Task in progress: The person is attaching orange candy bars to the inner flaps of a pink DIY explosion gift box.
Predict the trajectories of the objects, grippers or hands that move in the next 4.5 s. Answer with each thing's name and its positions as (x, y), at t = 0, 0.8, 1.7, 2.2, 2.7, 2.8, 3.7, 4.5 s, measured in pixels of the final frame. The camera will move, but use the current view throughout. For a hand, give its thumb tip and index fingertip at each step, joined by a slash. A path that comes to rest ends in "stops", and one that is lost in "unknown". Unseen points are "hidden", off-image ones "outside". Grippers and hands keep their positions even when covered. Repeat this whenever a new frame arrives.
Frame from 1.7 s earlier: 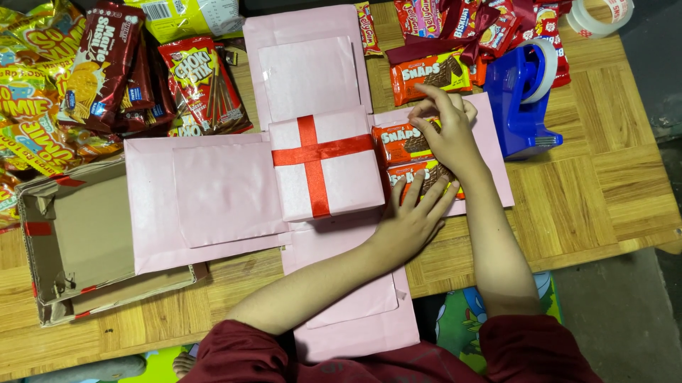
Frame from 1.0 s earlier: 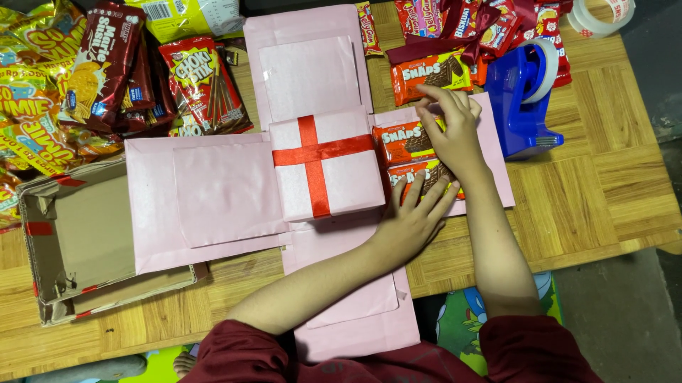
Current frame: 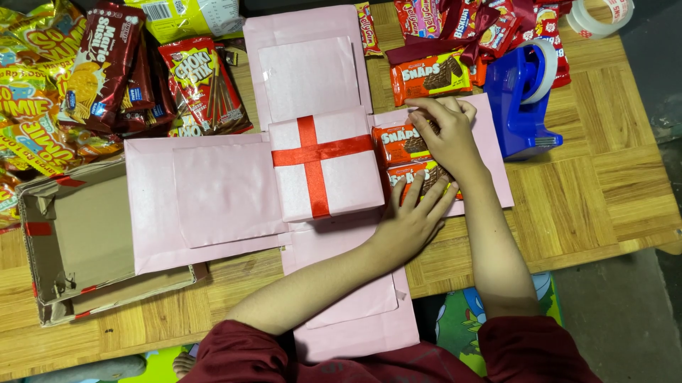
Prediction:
left hand: (442, 219)/(457, 186) (441, 220)/(457, 186) (441, 221)/(449, 186) (440, 220)/(448, 185) (443, 216)/(443, 183) (442, 215)/(443, 183) (443, 218)/(443, 183) (406, 200)/(423, 173)
right hand: (413, 115)/(407, 102) (410, 114)/(406, 104) (408, 118)/(404, 106) (424, 107)/(419, 99) (559, 95)/(564, 83) (555, 110)/(561, 94) (540, 155)/(555, 137) (475, 171)/(479, 169)

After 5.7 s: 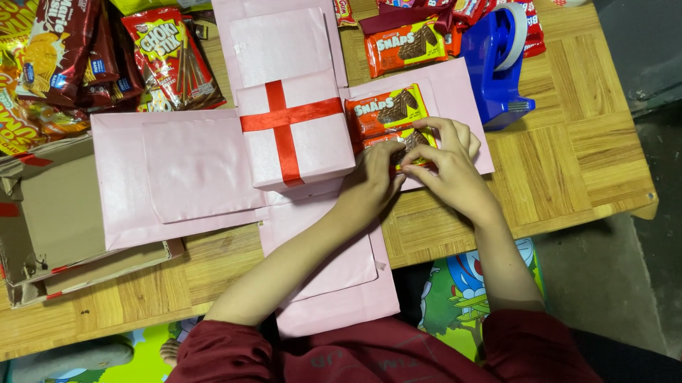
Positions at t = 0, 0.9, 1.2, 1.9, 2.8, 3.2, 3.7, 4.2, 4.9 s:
left hand: (405, 175)/(405, 146) (405, 178)/(405, 150) (408, 168)/(413, 149) (398, 169)/(408, 146) (405, 157)/(415, 144) (407, 156)/(418, 145) (403, 156)/(415, 145) (399, 159)/(413, 141) (422, 216)/(428, 217)
right hand: (401, 172)/(404, 165) (403, 156)/(419, 144) (407, 180)/(417, 156) (406, 173)/(416, 160) (408, 87)/(403, 85) (398, 94)/(386, 83) (397, 98)/(382, 90) (389, 100)/(383, 91) (417, 74)/(411, 66)

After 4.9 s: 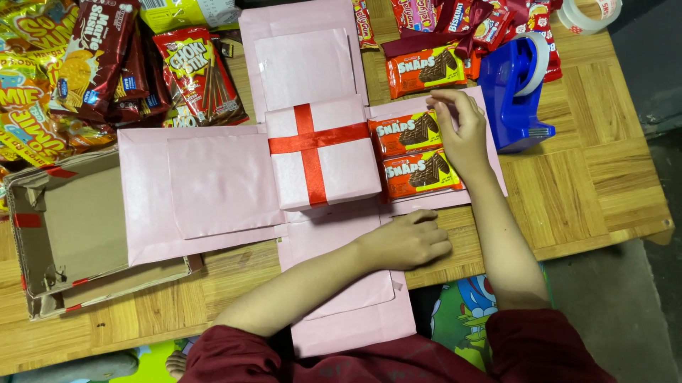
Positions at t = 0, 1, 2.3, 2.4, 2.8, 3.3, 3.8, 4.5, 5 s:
left hand: (439, 243)/(445, 243) (432, 237)/(438, 230) (432, 236)/(434, 227) (433, 236)/(435, 227) (435, 224)/(441, 215) (426, 200)/(436, 189) (435, 204)/(435, 176) (432, 187)/(438, 179) (429, 201)/(434, 178)
right hand: (438, 103)/(431, 95) (430, 109)/(425, 100) (426, 117)/(424, 107) (420, 122)/(416, 108) (419, 125)/(405, 113) stops

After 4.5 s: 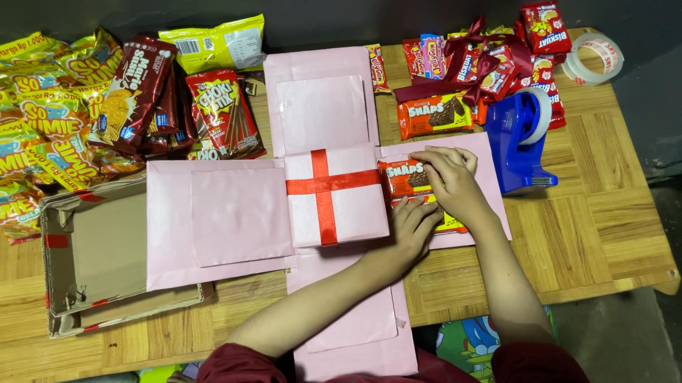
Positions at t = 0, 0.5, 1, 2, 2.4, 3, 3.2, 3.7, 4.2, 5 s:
orange Snaps candy bar: (435, 115) (435, 115) (435, 115) (435, 115) (435, 115) (435, 115) (438, 119) (438, 114) (435, 210) (347, 294)
left hand: (439, 223)/(445, 216) (436, 235)/(441, 213) (443, 235)/(441, 210) (440, 234)/(440, 210) (425, 234)/(440, 215) (430, 247)/(448, 232) (432, 250)/(449, 234) (428, 251)/(442, 235) (439, 249)/(445, 224) (331, 303)/(352, 289)
right hand: (428, 166)/(414, 156) (428, 165)/(414, 155) (427, 165)/(414, 156) (427, 166)/(413, 157) (427, 166)/(413, 157) (446, 143)/(437, 128) (448, 137)/(440, 110) (449, 135)/(443, 98) (445, 224)/(437, 192) (380, 285)/(379, 268)

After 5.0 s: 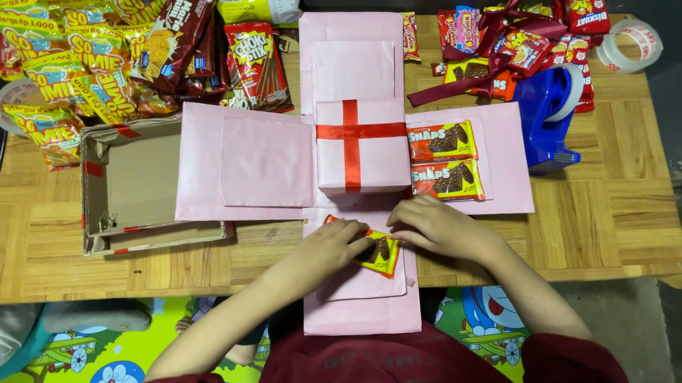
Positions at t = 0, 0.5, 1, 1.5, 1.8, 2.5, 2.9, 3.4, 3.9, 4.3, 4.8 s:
orange Snaps candy bar: (362, 246) (268, 191) (270, 178) (278, 183) stops
orange Snaps candy bar: (478, 79) (478, 79) (478, 79) (478, 79) (478, 79) (473, 79) (463, 76) (451, 151) (447, 158) (447, 179) (441, 208)
maroon ribbon: (448, 90) (448, 90) (448, 90) (448, 90) (450, 88) (437, 102) stops
left hand: (347, 253)/(369, 241) (259, 210)/(280, 187) (263, 206)/(280, 171) (410, 249)/(410, 243) (472, 199)/(478, 176) (463, 173)/(455, 139) (459, 181)/(462, 154) (463, 233)/(478, 221) (474, 230)/(480, 224) (440, 202)/(444, 197) (430, 215)/(440, 184)
right hand: (396, 238)/(396, 224) (337, 227)/(323, 216) (335, 231)/(319, 218) (459, 155)/(450, 150) (484, 86)/(472, 81) (465, 97)/(465, 60) (448, 90)/(457, 42) (432, 153)/(453, 121) (466, 182)/(428, 167) (501, 183)/(460, 151) (471, 230)/(455, 182)

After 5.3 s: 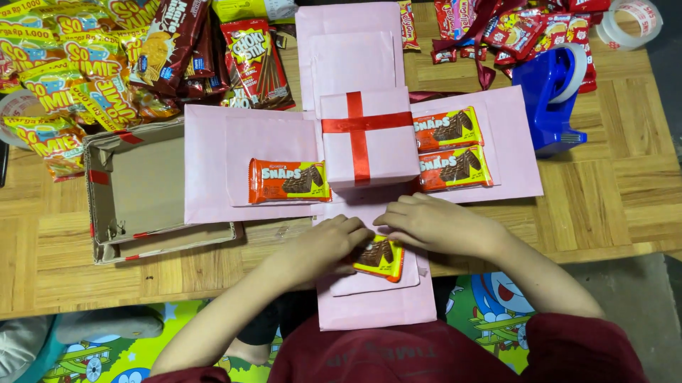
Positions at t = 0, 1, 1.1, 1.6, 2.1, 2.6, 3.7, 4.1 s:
orange Snaps candy bar: (368, 253) (272, 123) (274, 126) (273, 131) (275, 134) (275, 135) (288, 131) (288, 131)
left hand: (349, 274)/(364, 239) (264, 140)/(275, 106) (269, 142)/(277, 112) (263, 132)/(268, 115) (274, 156)/(278, 127) (275, 160)/(280, 131) (365, 152)/(373, 125) (513, 208)/(518, 188)
right hand: (387, 239)/(386, 226) (282, 242)/(259, 199) (280, 238)/(259, 196) (283, 219)/(266, 187) (280, 221)/(264, 186) (280, 223)/(263, 186) (481, 193)/(470, 188) (565, 124)/(573, 106)

